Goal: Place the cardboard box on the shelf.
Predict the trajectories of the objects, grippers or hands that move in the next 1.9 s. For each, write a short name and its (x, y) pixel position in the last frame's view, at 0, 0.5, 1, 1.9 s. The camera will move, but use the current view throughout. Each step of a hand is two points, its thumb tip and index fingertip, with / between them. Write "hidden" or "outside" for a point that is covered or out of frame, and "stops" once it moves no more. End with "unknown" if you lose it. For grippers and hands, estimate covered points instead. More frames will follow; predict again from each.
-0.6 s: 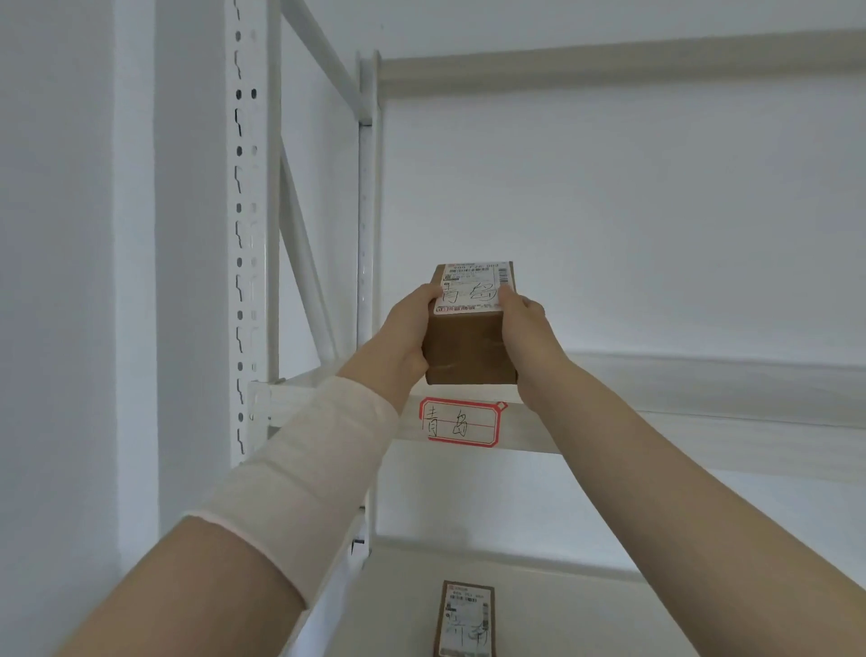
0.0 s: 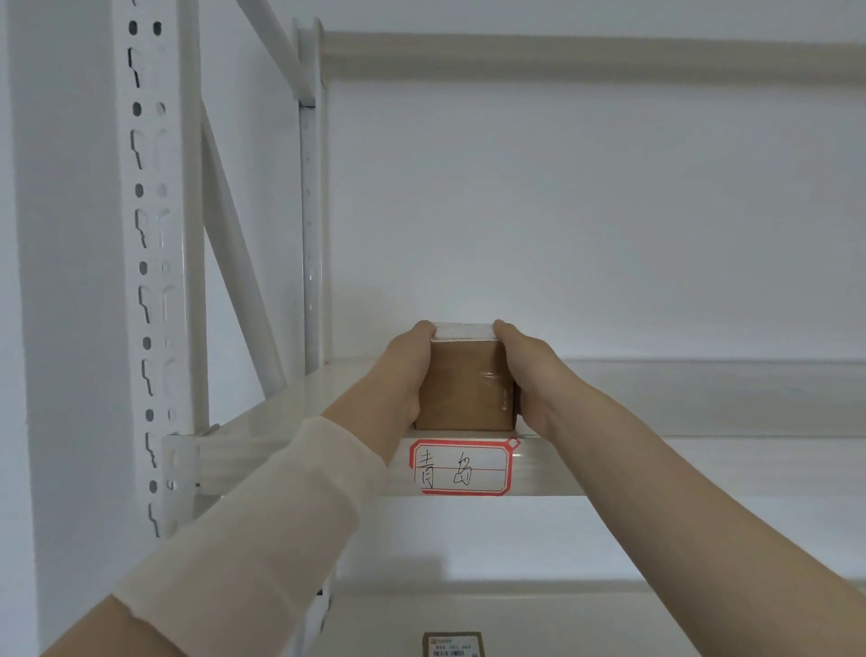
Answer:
left hand: (435, 331)/(454, 344) (444, 312)/(404, 316) (453, 389)/(442, 368) (458, 377)/(426, 361)
right hand: (494, 328)/(479, 352) (495, 331)/(543, 300) (475, 388)/(482, 369) (477, 382)/(504, 343)

